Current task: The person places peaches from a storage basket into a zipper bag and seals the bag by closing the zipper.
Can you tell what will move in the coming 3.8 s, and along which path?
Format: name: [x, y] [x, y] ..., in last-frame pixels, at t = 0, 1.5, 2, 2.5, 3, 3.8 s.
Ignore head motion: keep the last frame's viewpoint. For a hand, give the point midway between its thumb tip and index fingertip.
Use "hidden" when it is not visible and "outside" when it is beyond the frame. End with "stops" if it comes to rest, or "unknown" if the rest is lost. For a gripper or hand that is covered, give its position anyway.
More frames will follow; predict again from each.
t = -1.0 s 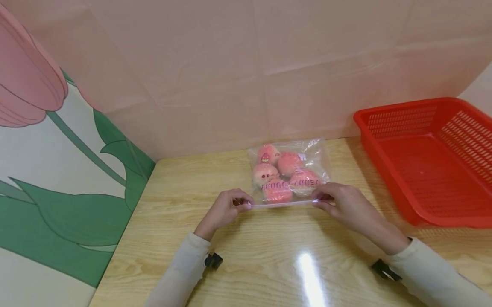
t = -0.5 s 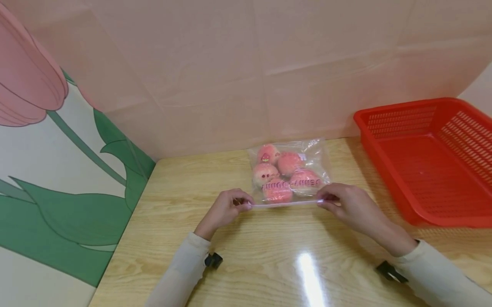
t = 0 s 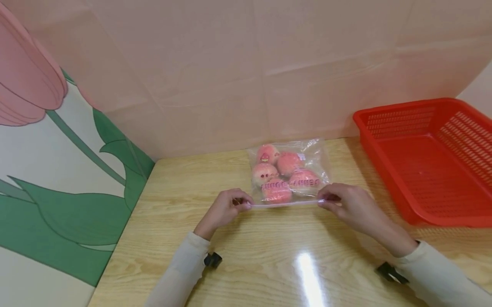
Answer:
right hand: [328, 205] [335, 206] [338, 206] [344, 205] [350, 205] [356, 207]

